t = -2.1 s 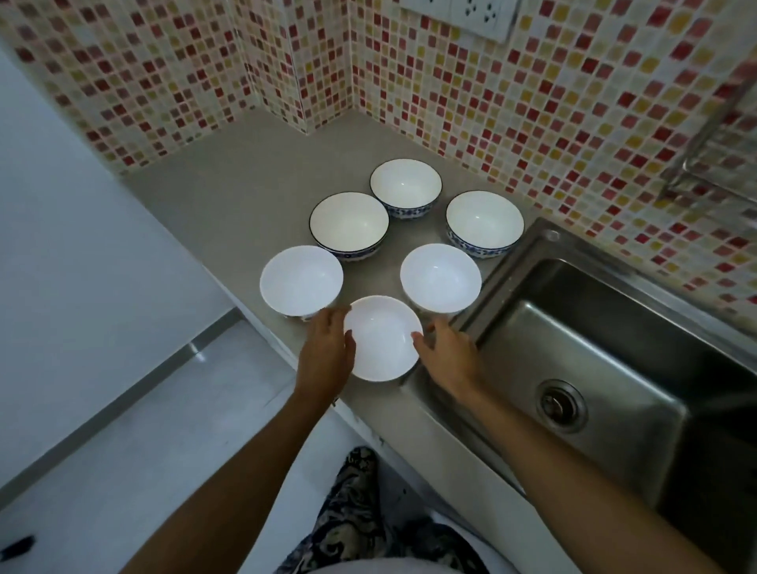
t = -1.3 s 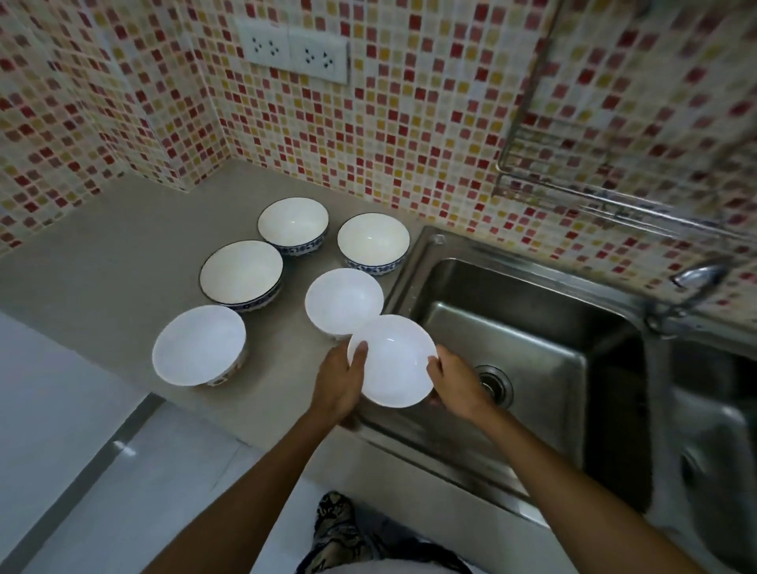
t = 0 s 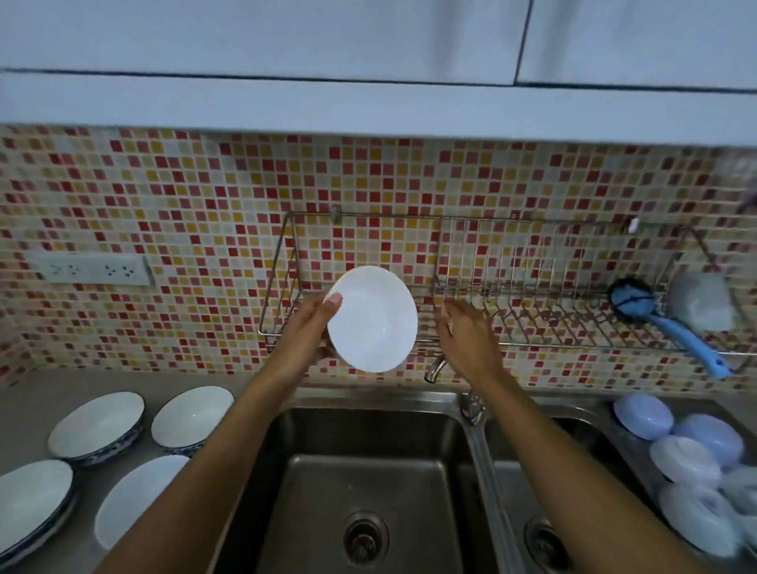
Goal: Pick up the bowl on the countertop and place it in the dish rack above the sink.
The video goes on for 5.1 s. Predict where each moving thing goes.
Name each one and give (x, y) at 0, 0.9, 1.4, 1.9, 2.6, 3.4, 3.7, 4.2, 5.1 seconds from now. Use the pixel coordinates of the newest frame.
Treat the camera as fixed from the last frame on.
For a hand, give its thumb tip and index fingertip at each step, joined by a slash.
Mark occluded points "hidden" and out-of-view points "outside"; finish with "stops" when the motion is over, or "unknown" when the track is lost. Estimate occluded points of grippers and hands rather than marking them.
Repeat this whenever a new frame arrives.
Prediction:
white bowl with cartoon print: (371, 318) (404, 308) (397, 312) (395, 312) (408, 304) stops
white bowl with cartoon print: (140, 501) (140, 501) (140, 501) (140, 501) (140, 501) (140, 501) (147, 499) (154, 503) (291, 398)
left hand: (337, 296)/(338, 288) (414, 336)/(416, 288) (408, 330)/(412, 294) (399, 326)/(397, 313) (401, 329)/(393, 310) (143, 473)/(123, 454) (110, 509)/(96, 504) (103, 528)/(113, 506) (237, 379)/(253, 379)
right hand: (438, 314)/(441, 301) (440, 318)/(453, 301) (443, 318)/(453, 304) (438, 320)/(450, 303) (439, 330)/(449, 315) (201, 480)/(237, 443) (164, 503)/(204, 469) (189, 515)/(207, 492) (323, 406)/(332, 388)

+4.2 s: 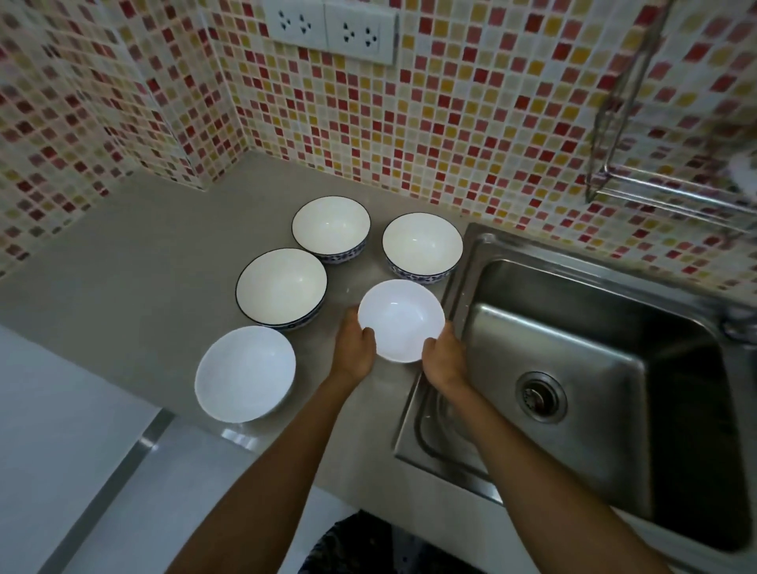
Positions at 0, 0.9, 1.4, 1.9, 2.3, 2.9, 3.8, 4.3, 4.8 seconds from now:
white bowl with cartoon print: (401, 321) (632, 277) outside outside (744, 145) (732, 153) (735, 140) (715, 140) (715, 140)
left hand: (370, 331)/(367, 312) (581, 235)/(579, 237) outside outside (725, 201)/outside (721, 176)/(746, 131) (738, 171)/(728, 137) (699, 226)/(712, 166) (361, 318)/(338, 282)
right hand: (433, 342)/(441, 324) (669, 298)/(670, 275) outside outside outside outside outside outside (427, 333)/(425, 317)

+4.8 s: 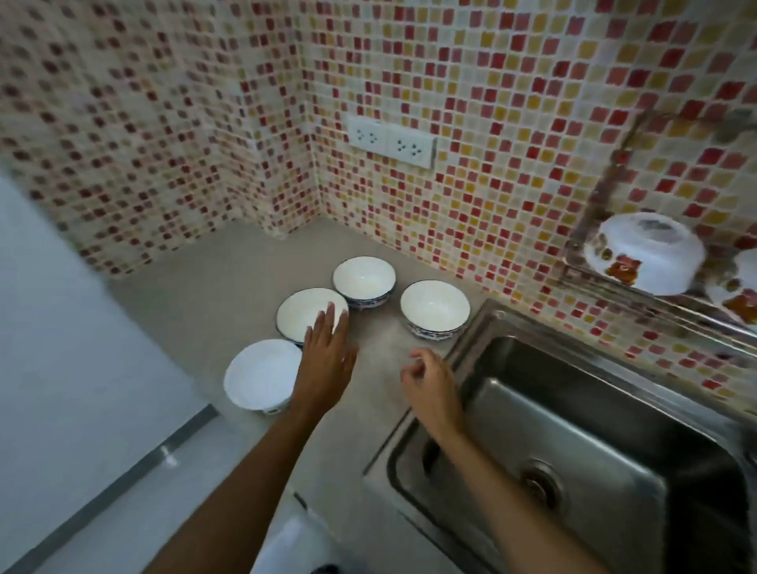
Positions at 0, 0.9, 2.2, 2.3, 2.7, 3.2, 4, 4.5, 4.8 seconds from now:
white bowl with cartoon print: (263, 375) (272, 381) (611, 406) (639, 399) (699, 314) outside outside outside (748, 293)
left hand: (353, 344)/(343, 314) (233, 377)/(238, 368) (614, 368)/(587, 346) (631, 344)/(614, 335) (692, 257)/(693, 262) outside outside outside outside
right hand: (404, 369)/(407, 358) (297, 394)/(298, 381) (666, 447)/(660, 423) (700, 438)/(685, 419) outside outside outside outside outside

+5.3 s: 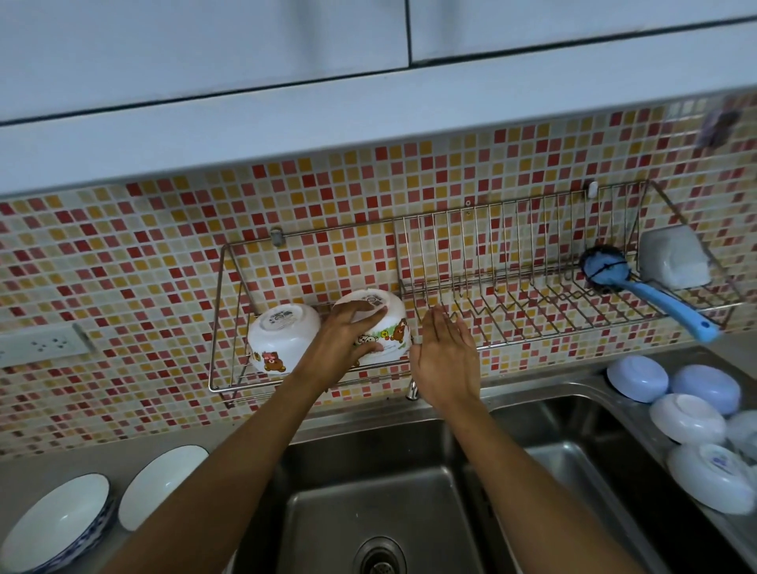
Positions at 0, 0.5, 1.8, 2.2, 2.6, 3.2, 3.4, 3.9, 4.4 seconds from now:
blue-patterned bowl with dark rim: outside outside outside outside outside outside outside outside (170, 457)
left hand: (376, 346)/(381, 306) (376, 332)/(375, 301) (271, 445)/(251, 401) outside outside outside outside outside (64, 473)/(119, 448)
right hand: (417, 341)/(434, 319) (416, 339)/(433, 316) (340, 440)/(352, 398) outside outside outside outside outside (190, 466)/(194, 476)

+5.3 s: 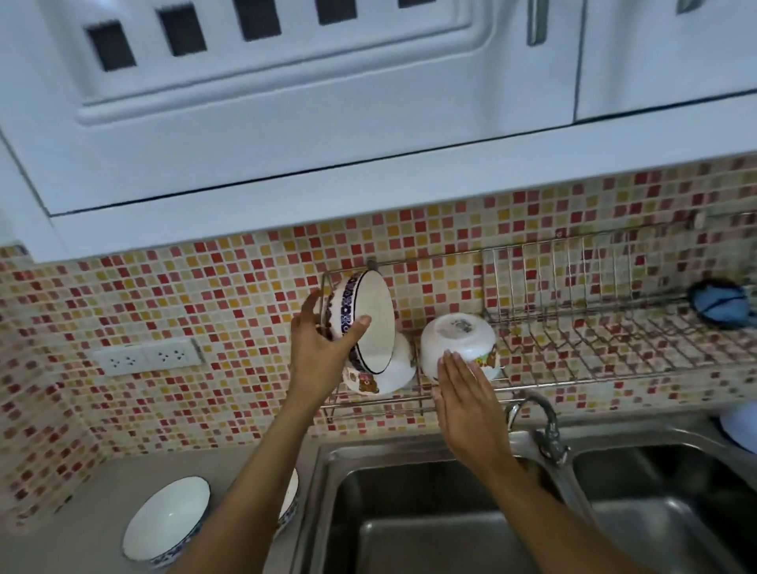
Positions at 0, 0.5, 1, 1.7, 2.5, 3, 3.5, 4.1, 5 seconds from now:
blue-patterned bowl with dark rim: (361, 322) (386, 312) (378, 343) (380, 356) (375, 359) stops
blue-patterned bowl with dark rim: (287, 497) (287, 497) (287, 497) (287, 497) (287, 497) (287, 497) (287, 497) (287, 497) (288, 515)
left hand: (365, 313)/(321, 283) (398, 351)/(382, 295) (386, 383)/(383, 324) (391, 392)/(393, 339) (374, 375)/(370, 345) (375, 382)/(364, 351) (360, 422)/(354, 384) (246, 485)/(234, 463) (257, 493)/(260, 491)
right hand: (438, 388)/(446, 365) (439, 387)/(449, 366) (437, 387)/(450, 365) (439, 385)/(450, 364) (441, 389)/(450, 366) (439, 390)/(450, 369) (402, 433)/(428, 395) (272, 504)/(319, 474) (314, 532)/(326, 515)

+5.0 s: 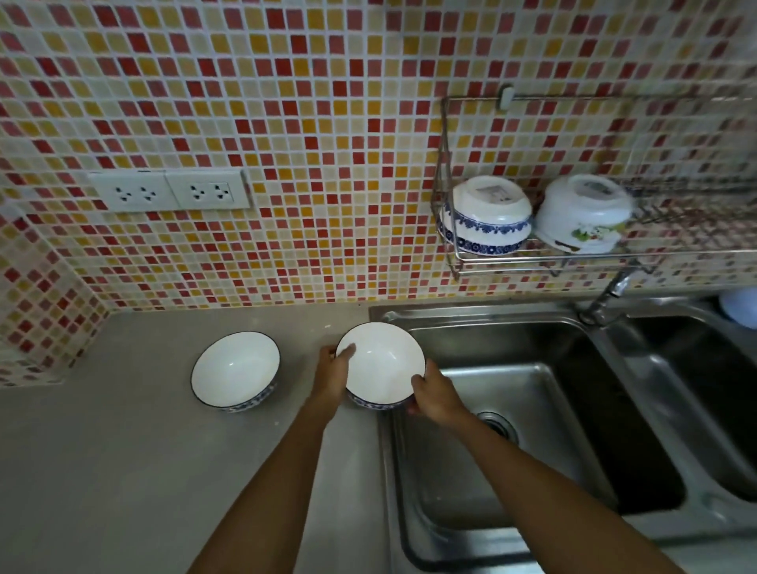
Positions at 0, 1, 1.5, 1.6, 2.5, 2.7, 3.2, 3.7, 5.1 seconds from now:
blue-patterned bowl with dark rim: (380, 366) (630, 312) (694, 148) (695, 131) (635, 201) (628, 207) (623, 207) (614, 207) hidden
left hand: (353, 346)/(345, 345) (559, 278)/(559, 277) (655, 110)/(614, 93) (670, 96)/(630, 65) (616, 242)/(635, 192) (604, 248)/(638, 197) (619, 239)/(631, 192) (553, 216)/(520, 188) (228, 392)/(184, 375)
right hand: (418, 378)/(419, 365) (671, 294)/(638, 305) (686, 225)/(681, 208) (693, 226)/(684, 206) (697, 226)/(682, 205) (696, 228)/(682, 205) (690, 230)/(677, 208) (621, 219)/(624, 179) (276, 385)/(301, 349)

